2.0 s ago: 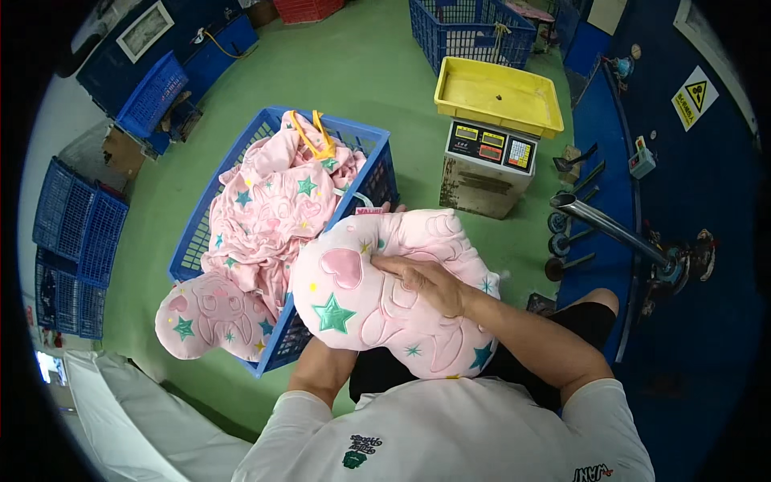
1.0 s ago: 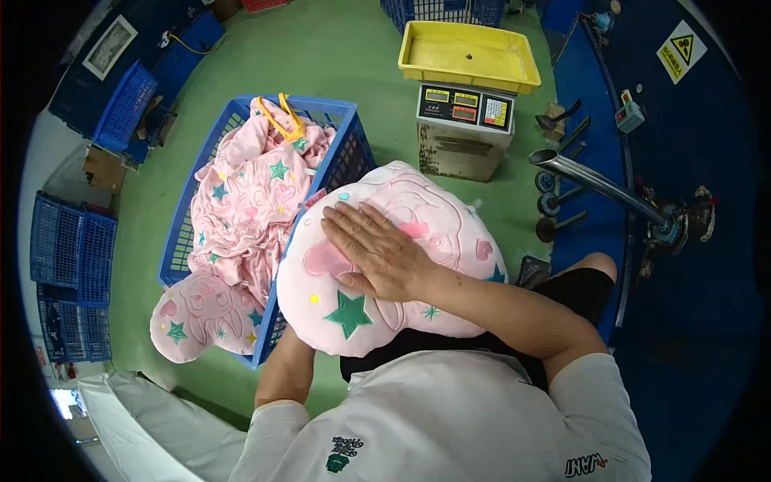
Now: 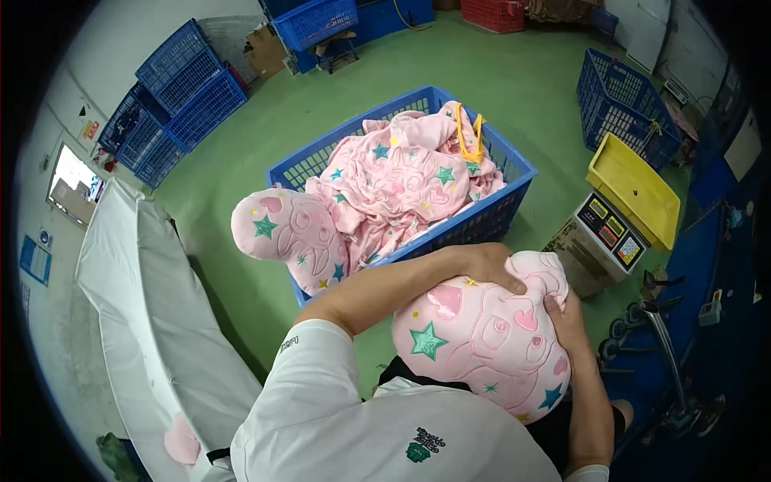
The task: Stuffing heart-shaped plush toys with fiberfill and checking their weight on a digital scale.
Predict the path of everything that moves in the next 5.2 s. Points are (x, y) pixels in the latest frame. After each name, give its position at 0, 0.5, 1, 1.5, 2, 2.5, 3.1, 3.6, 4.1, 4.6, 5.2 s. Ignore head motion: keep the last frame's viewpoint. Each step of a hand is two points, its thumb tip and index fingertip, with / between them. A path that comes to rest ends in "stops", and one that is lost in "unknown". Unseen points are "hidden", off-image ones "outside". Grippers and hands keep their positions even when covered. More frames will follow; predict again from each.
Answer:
pink heart-shaped plush with stars: (484, 337) (484, 335) (487, 331) (490, 331) (485, 331) (485, 319) (444, 202) (314, 172) stops
pink heart-shaped plush with stars: hidden hidden hidden hidden hidden hidden hidden hidden (415, 179) (451, 163) (584, 286)
left hand: (519, 292)/(505, 280) (486, 283)/(465, 271) (459, 297)/(444, 272) (437, 316)/(432, 298) (422, 334)/(426, 314) (412, 304)/(414, 297) (370, 213)/(365, 207) (304, 187)/(304, 195) (400, 204)/(396, 202) (445, 108)/(446, 107) (606, 226)/(616, 241)
right hand: (550, 293)/(546, 284) (558, 312)/(554, 310) (578, 335)/(576, 326) (572, 338)/(563, 332) (567, 355)/(563, 348) (570, 346)/(562, 352) (593, 328)/(586, 329) (563, 353)/(559, 355) (556, 367)/(552, 369) (556, 352)/(553, 353) (561, 334)/(573, 322)

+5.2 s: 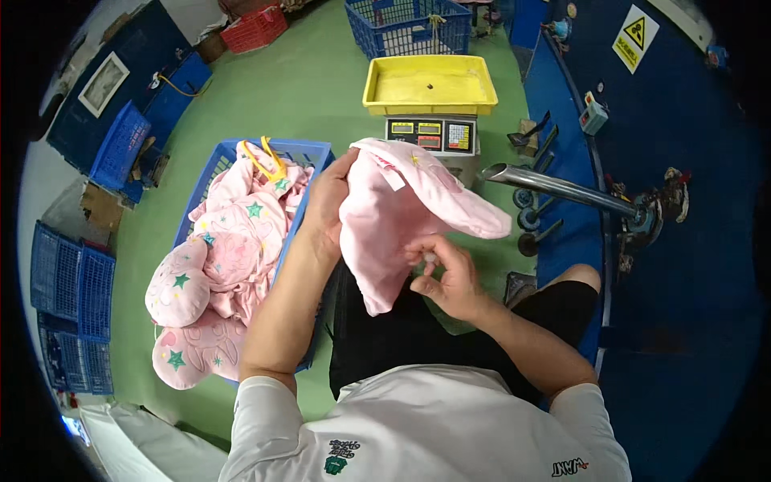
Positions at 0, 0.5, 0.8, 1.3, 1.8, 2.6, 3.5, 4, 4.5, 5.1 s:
pink heart-shaped plush with stars: (404, 211) (432, 230) (448, 241) (469, 215) (496, 225) (528, 196) (521, 164) (506, 178) (521, 172) (500, 167)
left hand: (364, 151)/(388, 153) (414, 198)/(423, 202) (453, 211)/(454, 215) (493, 168)/(489, 176) (513, 178)/(503, 174) (473, 185)/(464, 166) (473, 160)/(443, 124) (456, 181)/(436, 152) (477, 159)/(453, 138) (474, 197)/(469, 183)
right hand: (404, 273)/(410, 252) (444, 231)/(438, 228) (471, 209)/(462, 204) (506, 187)/(498, 180) (554, 203)/(540, 195) (529, 155)/(533, 163) (559, 140)/(565, 157) (533, 147)/(544, 158) (567, 132)/(568, 150) (558, 118)/(550, 132)

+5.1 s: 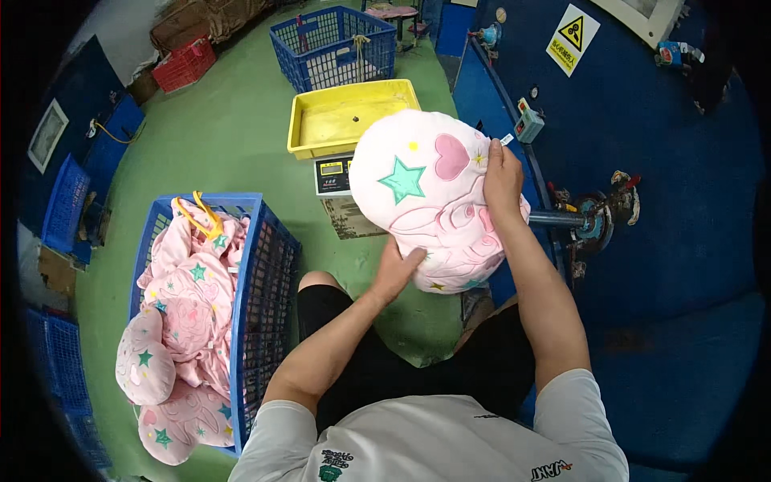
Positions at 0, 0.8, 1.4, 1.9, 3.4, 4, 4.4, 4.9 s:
pink heart-shaped plush with stars: (436, 199) (428, 169) (398, 184) (420, 223) (406, 229) (396, 162) (403, 139) (316, 131)
left hand: (413, 237)/(406, 222) (418, 208)/(412, 195) (376, 228)/(371, 210) (393, 249)/(382, 186) (388, 272)/(408, 266) (376, 193)/(373, 174) (366, 175)/(354, 151) (314, 148)/(315, 152)
right hand: (493, 142)/(486, 156) (509, 145)/(500, 138) (480, 155)/(482, 168) (426, 206)/(449, 188) (446, 180)/(467, 195) (463, 178)/(475, 193) (473, 184)/(475, 191) (460, 188)/(474, 191)

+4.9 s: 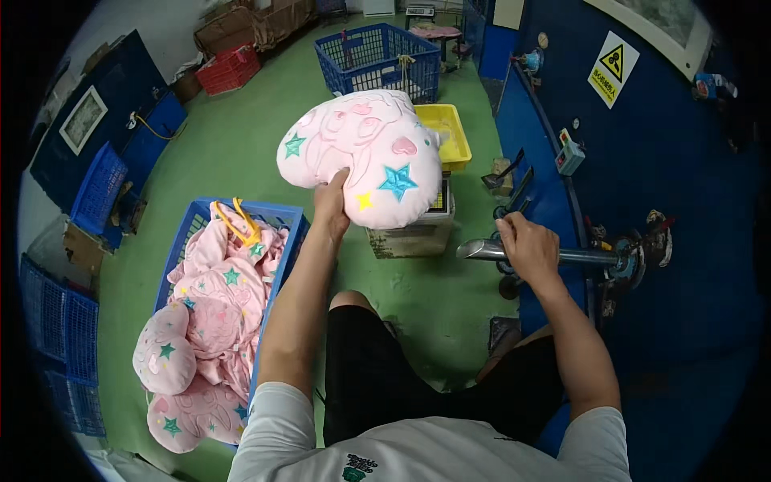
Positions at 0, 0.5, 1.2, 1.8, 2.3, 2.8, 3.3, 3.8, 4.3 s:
pink heart-shaped plush with stars: (361, 154) (403, 132) (403, 132) (401, 137) (379, 194) (393, 262) (418, 233) (526, 225) (489, 202)
left hand: (359, 171)/(359, 174) (391, 212)/(392, 218) (421, 300)/(421, 300) (417, 304)/(414, 300) (327, 241)/(365, 231) (354, 275)/(382, 270) (397, 247)/(409, 247) (528, 286)/(514, 259) (478, 256)/(471, 231)
right hand: (500, 223)/(514, 226) (504, 225)/(516, 229) (507, 220)/(515, 218) (470, 125)/(472, 137) (423, 251)/(423, 231) (448, 330)/(454, 321) (469, 310)/(470, 295) (562, 311)/(571, 292) (516, 296)/(527, 273)

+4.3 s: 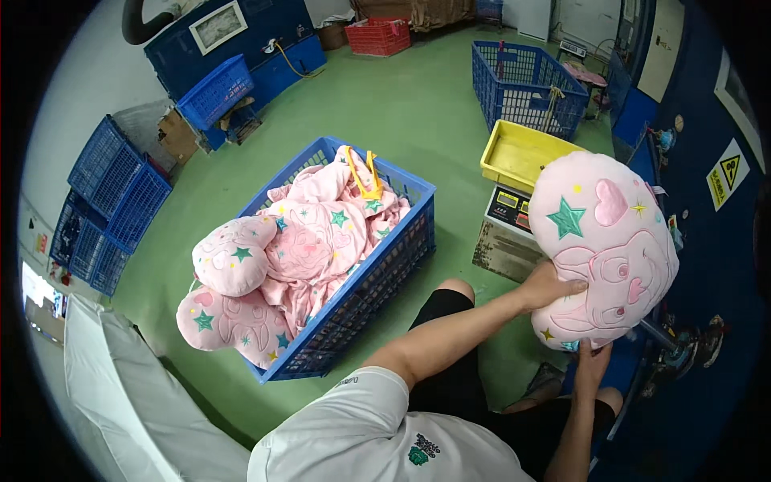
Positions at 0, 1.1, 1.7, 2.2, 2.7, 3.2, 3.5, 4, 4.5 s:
pink heart-shaped plush with stars: (602, 249) (469, 190) (549, 160) (549, 160) (549, 160) (545, 155) (519, 177) (388, 335) (395, 324)
left hand: (581, 289)/(580, 268) (467, 213)/(467, 206) (520, 194)/(520, 198) (498, 313)/(496, 311) (503, 320)/(500, 314) (496, 290)/(494, 285) (432, 206)/(419, 182) (424, 309)/(407, 271) (463, 323)/(449, 278)
right hand: (587, 341)/(602, 326) (600, 294)/(607, 285) (616, 270)/(618, 278) (613, 269)/(617, 275) (616, 179)/(617, 197) (599, 177)/(597, 176) (555, 208)/(560, 185) (460, 341)/(460, 337) (455, 320)/(456, 303)

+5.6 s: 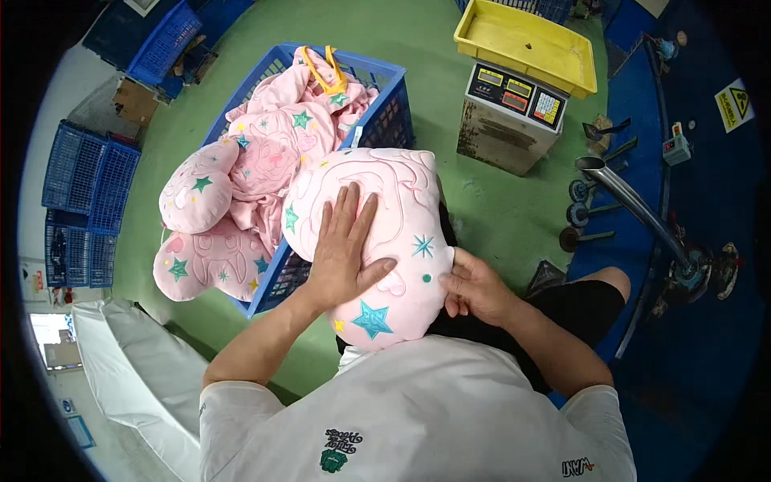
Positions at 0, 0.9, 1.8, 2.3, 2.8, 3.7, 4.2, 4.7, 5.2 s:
pink heart-shaped plush with stars: (373, 241) (385, 235) (379, 240) (381, 239) (380, 256) (357, 252) (230, 251) (219, 247) (230, 246)
left hand: (394, 249)/(380, 188) (414, 261)/(400, 193) (324, 210)/(354, 181) (344, 233)/(366, 201) (312, 200)/(347, 199) (300, 245)/(295, 217) (203, 292)/(180, 273) (222, 235)/(190, 211) (224, 210)/(206, 197)
right hand: (434, 275)/(427, 268) (464, 251)/(453, 245) (386, 246)/(381, 185) (373, 275)/(381, 202) (390, 286)/(388, 230) (376, 282)/(365, 263) (478, 238)/(475, 228) (480, 251)/(478, 246) (492, 254)/(491, 251)

